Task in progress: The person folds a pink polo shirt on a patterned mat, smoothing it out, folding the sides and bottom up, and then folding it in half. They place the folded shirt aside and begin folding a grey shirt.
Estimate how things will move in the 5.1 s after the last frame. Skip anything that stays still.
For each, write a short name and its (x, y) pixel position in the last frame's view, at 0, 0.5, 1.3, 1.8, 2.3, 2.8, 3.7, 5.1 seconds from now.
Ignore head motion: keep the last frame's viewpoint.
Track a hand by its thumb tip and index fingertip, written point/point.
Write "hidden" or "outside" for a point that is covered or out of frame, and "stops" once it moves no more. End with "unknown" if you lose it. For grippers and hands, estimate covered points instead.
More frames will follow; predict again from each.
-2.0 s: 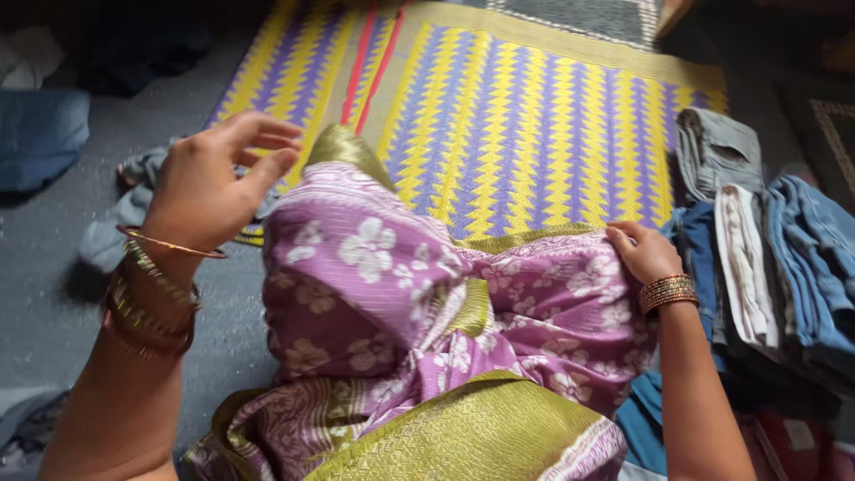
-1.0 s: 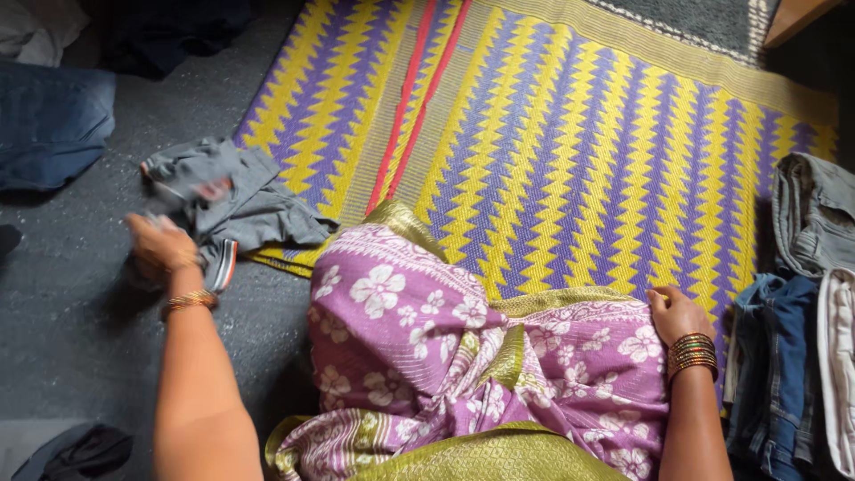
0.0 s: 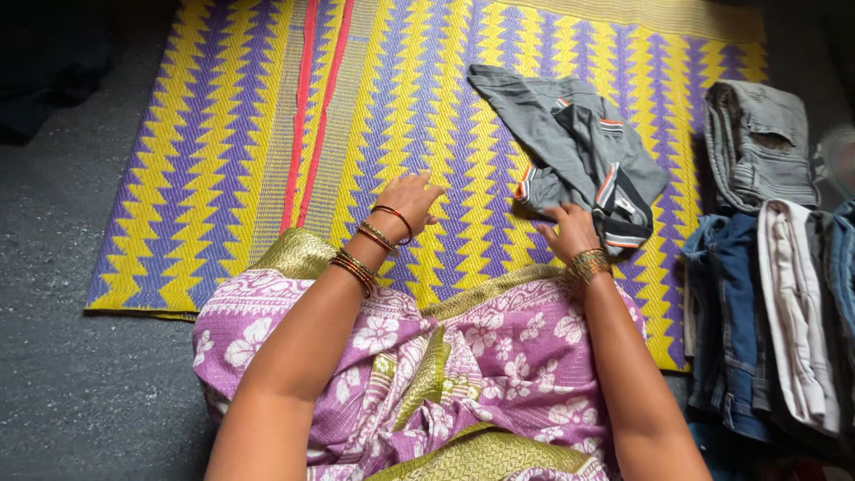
grey polo shirt with striped trim: (577, 150) (587, 147) (511, 153) (633, 132) (413, 106) (395, 111) (431, 129) (444, 132)
left hand: (436, 226)/(444, 193) (443, 225)/(441, 190) (427, 210)/(414, 187) (421, 146)/(413, 143) (317, 132)/(313, 128) (380, 172)/(364, 158) (369, 185)/(375, 176) (273, 102)/(261, 106)
right hand: (541, 228)/(551, 208) (525, 194)/(525, 181) (516, 201)/(548, 182) (740, 113)/(815, 86) unknown

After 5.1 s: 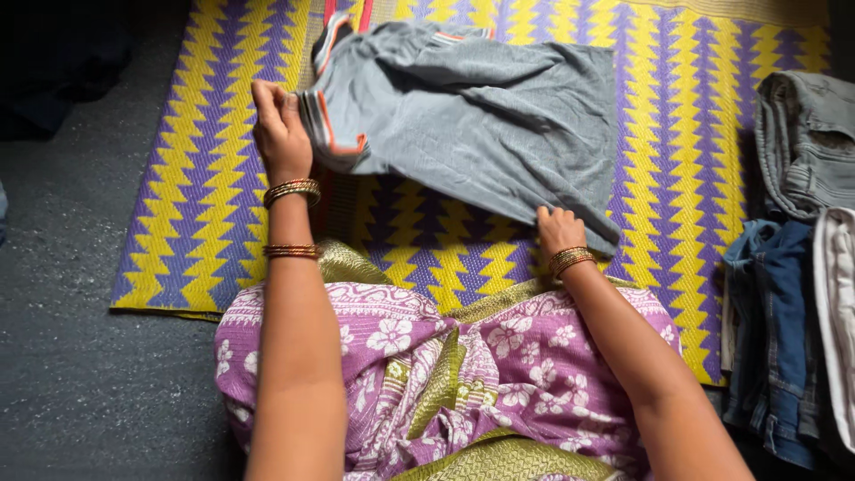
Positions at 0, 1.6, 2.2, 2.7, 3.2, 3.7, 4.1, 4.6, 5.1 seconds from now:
grey polo shirt with striped trim: (468, 123) (715, 26) (511, 122) (516, 125) (509, 143) (508, 147) (486, 151) (492, 156) (493, 165)
left hand: (300, 94)/(289, 98) (248, 21)/(246, 8) (359, 188)/(375, 177) (371, 205)/(369, 196) (460, 199)/(454, 178) (395, 159)/(377, 138) (379, 157)/(373, 137) (391, 190)/(360, 171) (380, 192)/(350, 174)

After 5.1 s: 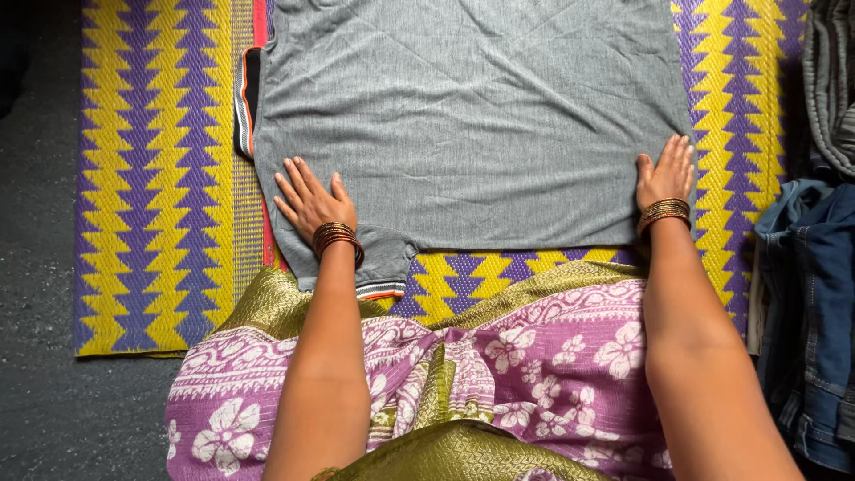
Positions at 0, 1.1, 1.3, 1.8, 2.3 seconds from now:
grey polo shirt with striped trim: (468, 118) (453, 124) (450, 129) (442, 134) (440, 159)
left hand: (334, 176)/(293, 160) (435, 141)/(426, 101) (390, 123)/(370, 88) (398, 83)/(376, 43) (204, 66)/(156, 37)
right hand: (640, 150)/(680, 131) (461, 143)/(474, 107) (501, 130)/(516, 95) (482, 80)/(493, 46) (647, 57)/(675, 28)

